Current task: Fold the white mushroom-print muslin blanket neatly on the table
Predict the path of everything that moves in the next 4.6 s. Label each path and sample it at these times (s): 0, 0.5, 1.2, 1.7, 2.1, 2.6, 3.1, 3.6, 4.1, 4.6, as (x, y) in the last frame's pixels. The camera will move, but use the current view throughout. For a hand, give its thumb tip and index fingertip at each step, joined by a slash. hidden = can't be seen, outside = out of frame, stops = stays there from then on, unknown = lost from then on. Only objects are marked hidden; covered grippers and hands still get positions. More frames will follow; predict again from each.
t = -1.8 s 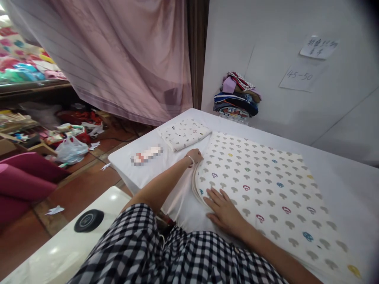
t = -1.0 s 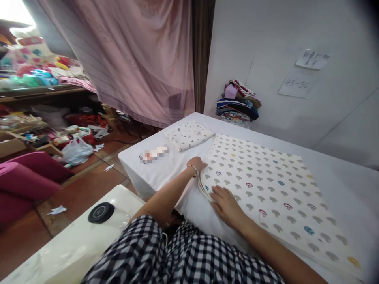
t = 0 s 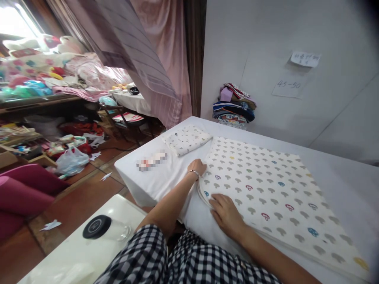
white mushroom-print muslin blanket: (265, 185) (265, 184) (265, 184) (264, 187) (264, 188) (262, 188) (263, 187) (263, 185) (257, 180) (246, 175)
left hand: (205, 165)/(203, 166) (205, 162)/(203, 163) (206, 158)/(205, 159) (200, 170)/(198, 172) (200, 182)/(198, 186) (197, 184)/(197, 188) (199, 182)/(198, 185) (198, 183)/(197, 184) (202, 180)/(197, 183) (204, 180)/(197, 181)
right hand: (215, 209)/(209, 202) (217, 210)/(210, 201) (215, 207)/(212, 205) (213, 208)/(210, 200) (205, 193)/(205, 196) (203, 190)/(201, 191) (201, 199)/(200, 195) (212, 205)/(207, 201) (255, 232)/(246, 226) outside

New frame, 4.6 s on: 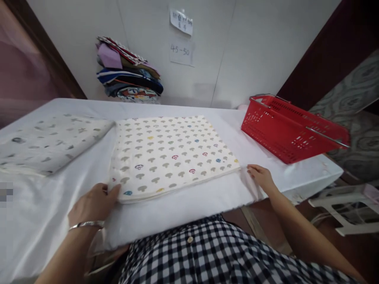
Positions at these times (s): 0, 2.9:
white mushroom-print muslin blanket: (169, 151) (179, 153)
left hand: (118, 185)/(109, 193) (124, 174)/(123, 173)
right hand: (250, 168)/(247, 167) (222, 171)/(216, 166)

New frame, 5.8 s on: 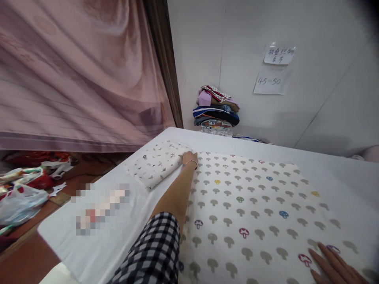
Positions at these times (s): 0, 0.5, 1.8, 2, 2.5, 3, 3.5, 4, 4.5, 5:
white mushroom-print muslin blanket: (258, 209) (251, 211) (242, 210) (242, 210) (243, 210) (243, 209) (246, 213) (251, 215) (253, 222) (249, 219)
left hand: (196, 153)/(191, 155) (195, 151)/(191, 155) (202, 152)/(201, 151) (203, 152)/(202, 152) (213, 161)/(211, 154) (211, 163)/(206, 156) (205, 197)/(203, 183) (193, 236)/(194, 213) outside/(186, 273) (168, 274)/(185, 268)

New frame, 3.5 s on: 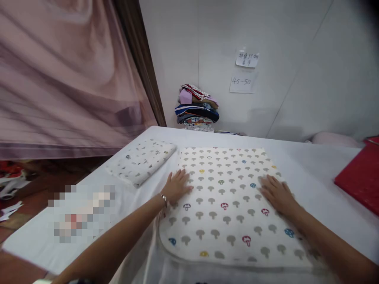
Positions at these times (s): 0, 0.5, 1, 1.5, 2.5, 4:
left hand: (191, 186)/(189, 175) (182, 218)/(182, 201) (169, 266)/(177, 247) (161, 252)/(176, 244) (169, 252)/(182, 246) (168, 259)/(178, 253)
right hand: (263, 189)/(260, 180) (286, 218)/(280, 204) (313, 270)/(302, 244) (332, 274)/(311, 251) (326, 270)/(312, 251) (346, 275)/(320, 252)

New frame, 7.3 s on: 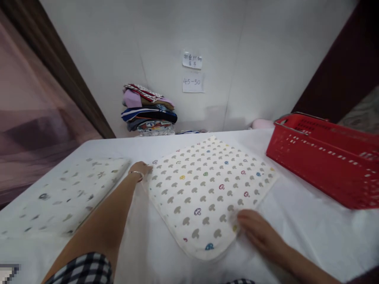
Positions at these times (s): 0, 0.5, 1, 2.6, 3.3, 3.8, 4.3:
white mushroom-print muslin blanket: (208, 183) (206, 183) (210, 184) (201, 174) (207, 186) (206, 186) (203, 186)
right hand: (249, 228)/(240, 219) (272, 171)/(272, 168) (251, 160)/(254, 160) (236, 223)/(229, 222) (219, 240)/(214, 238) (202, 228)/(202, 232) (203, 231)/(202, 235)

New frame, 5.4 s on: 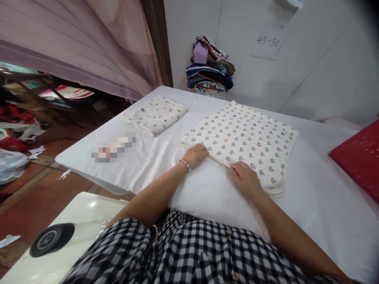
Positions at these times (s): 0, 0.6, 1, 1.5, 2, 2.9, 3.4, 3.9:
left hand: (208, 154)/(209, 156) (215, 165)/(214, 166) (215, 164)/(214, 165) (214, 165)/(214, 165) (216, 164)/(215, 164) (182, 144)/(184, 140) (179, 142)/(181, 139) (179, 143)/(181, 139)
right hand: (234, 169)/(230, 169) (234, 168)/(230, 168) (233, 169)/(228, 167) (232, 171)/(226, 169) (225, 170)/(225, 168) (228, 168)/(226, 168) (230, 170)/(224, 163) (230, 171)/(221, 166)

